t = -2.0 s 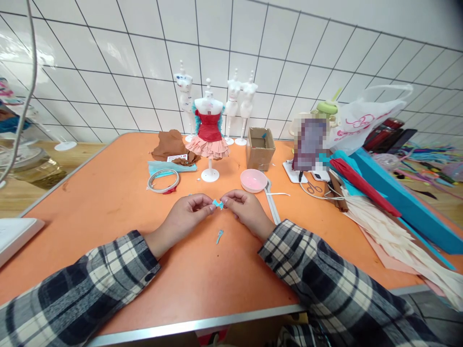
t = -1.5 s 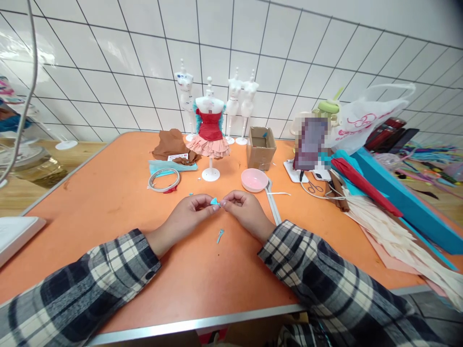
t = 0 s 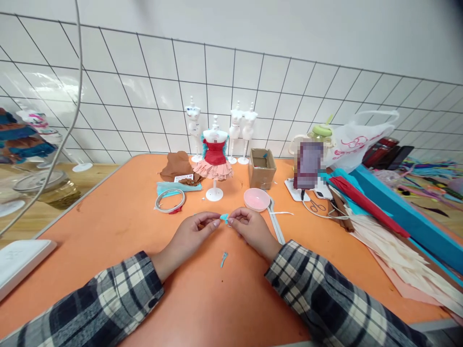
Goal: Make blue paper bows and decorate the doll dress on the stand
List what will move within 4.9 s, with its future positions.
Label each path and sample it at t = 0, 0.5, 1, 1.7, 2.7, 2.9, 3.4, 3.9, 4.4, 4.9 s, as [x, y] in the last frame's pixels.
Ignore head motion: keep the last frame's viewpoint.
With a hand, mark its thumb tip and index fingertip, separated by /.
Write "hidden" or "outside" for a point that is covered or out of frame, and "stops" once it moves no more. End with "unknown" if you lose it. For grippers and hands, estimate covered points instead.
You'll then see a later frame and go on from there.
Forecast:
small piece of white tape: [292, 214] [291, 213] [290, 212] [280, 203] [229, 238] [231, 237] [230, 244] [231, 253] [229, 258] [239, 226]
left hand: [220, 220]/[220, 220] [211, 211]/[212, 214] [212, 211]/[212, 215] [210, 215]/[213, 212] [221, 238]/[225, 241] [224, 236]/[230, 237] [226, 243]/[231, 250] [229, 246]/[228, 261] [229, 242]/[226, 256] [235, 262]/[238, 222]
right hand: [228, 221]/[229, 222] [262, 202]/[258, 201] [285, 214]/[284, 211] [278, 205]/[277, 208] [237, 236]/[233, 226] [238, 236]/[237, 236] [233, 244]/[233, 245] [235, 253]/[232, 257] [236, 263]/[230, 269] [246, 223]/[260, 192]

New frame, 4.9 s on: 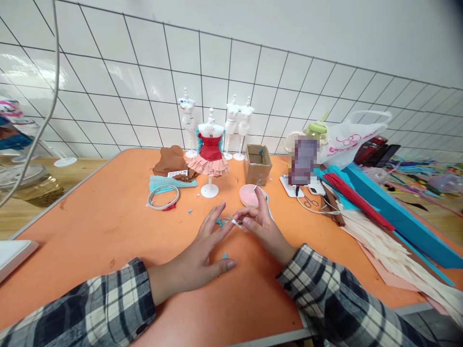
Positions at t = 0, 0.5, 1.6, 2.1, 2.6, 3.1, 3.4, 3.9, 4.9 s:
small piece of white tape: [236, 223] [247, 210] hidden hidden hidden hidden hidden hidden [215, 224]
left hand: [231, 258]/[235, 219] [222, 244]/[234, 224] [183, 198]/[195, 193] [200, 210]/[204, 213] [208, 216]/[212, 226] [209, 219]/[213, 226] [209, 221]/[212, 230] [205, 215]/[212, 220] [210, 228]/[215, 232]
right hand: [242, 219]/[256, 188] [253, 210]/[261, 184] [276, 196]/[279, 180] [218, 220]/[210, 206] [222, 225]/[210, 216] [223, 229]/[207, 221] [222, 231]/[207, 223] [221, 232]/[207, 215] [221, 223]/[219, 224]

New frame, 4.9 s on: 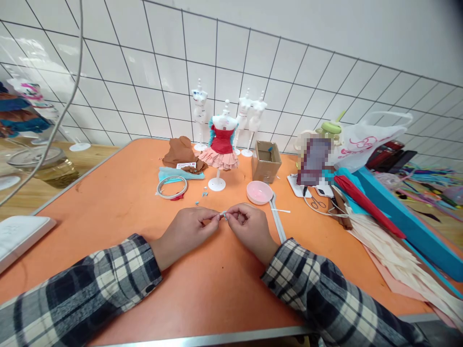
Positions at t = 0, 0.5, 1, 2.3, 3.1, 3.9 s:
small piece of white tape: [221, 216] [221, 221] [225, 218] [245, 192] [262, 160] hidden
left hand: [217, 220]/[221, 224] [218, 224]/[219, 229] [217, 220]/[221, 231] [217, 211]/[224, 217] [215, 201]/[221, 210] [206, 193]/[212, 201]
right hand: [228, 216]/[226, 217] [225, 221]/[222, 221] [229, 218]/[229, 219] [243, 193]/[254, 169] [271, 158]/[274, 146] [234, 216]/[227, 194]

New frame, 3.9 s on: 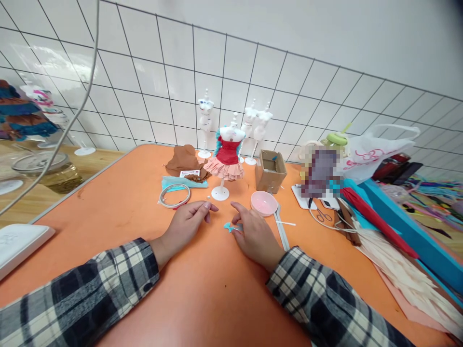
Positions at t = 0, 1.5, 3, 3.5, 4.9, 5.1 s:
left hand: [211, 204]/[216, 212] [223, 229]/[222, 233] [226, 231]/[223, 236] stops
right hand: [238, 229]/[231, 205] [233, 232]/[229, 229] [233, 235]/[229, 236] [234, 236]/[230, 237] [233, 235]/[237, 220] [235, 235]/[237, 222]

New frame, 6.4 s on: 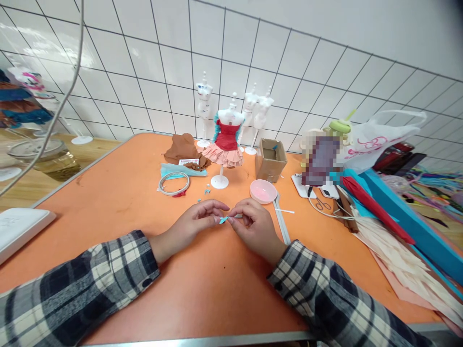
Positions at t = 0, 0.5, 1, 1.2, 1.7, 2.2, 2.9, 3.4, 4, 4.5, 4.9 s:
small blue paper bow: [224, 220] [227, 214] [226, 219] [226, 217] [227, 211] [224, 220] [223, 214] [235, 165] [227, 135] [240, 128] [239, 130]
left hand: [221, 219]/[228, 212] [226, 220]/[223, 214] [223, 218]/[225, 217] [223, 217]/[223, 216] [229, 220]/[225, 215] [229, 225]/[227, 228] [226, 216]/[224, 220] [219, 193]/[220, 190] [223, 176]/[225, 181] [236, 182]/[230, 197] [234, 183]/[229, 197]
right hand: [231, 219]/[230, 218] [234, 215]/[233, 214] [230, 227]/[226, 215] [231, 223]/[230, 210] [233, 214]/[234, 215] [231, 220]/[232, 221] [227, 214]/[229, 215] [237, 166]/[237, 167] [232, 137]/[231, 139] [246, 128]/[245, 130] [245, 130]/[245, 132]

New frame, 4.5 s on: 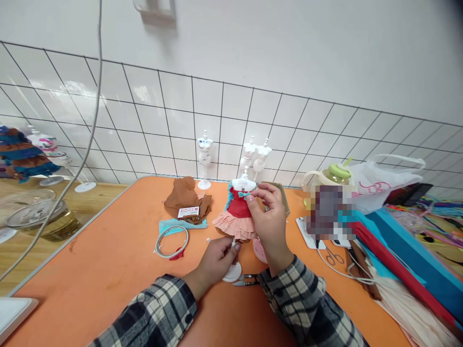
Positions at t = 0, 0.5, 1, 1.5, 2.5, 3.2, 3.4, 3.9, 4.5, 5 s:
small blue paper bow: [244, 195] [243, 197] [246, 197] [246, 198] [247, 200] [250, 203] [230, 203] stops
mini mannequin with red and pink dress: [239, 212] [238, 213] [239, 215] [240, 215] [241, 217] [241, 215] [228, 213] stops
left hand: [241, 244]/[235, 261] [239, 244]/[234, 260] [238, 245]/[234, 257] [238, 246]/[234, 263] [239, 246]/[240, 253] [233, 240]/[235, 248] [224, 230]/[229, 219] [227, 232]/[223, 222] [170, 255]/[176, 243] [166, 257]/[174, 248]
right hand: [250, 196]/[249, 196] [249, 198]/[248, 198] [250, 200]/[252, 203] [254, 199]/[259, 196] [249, 201]/[252, 201] [271, 207]/[281, 191] [264, 240]/[270, 224] [251, 266]/[245, 263] [258, 283]/[251, 282] [258, 288]/[249, 289]

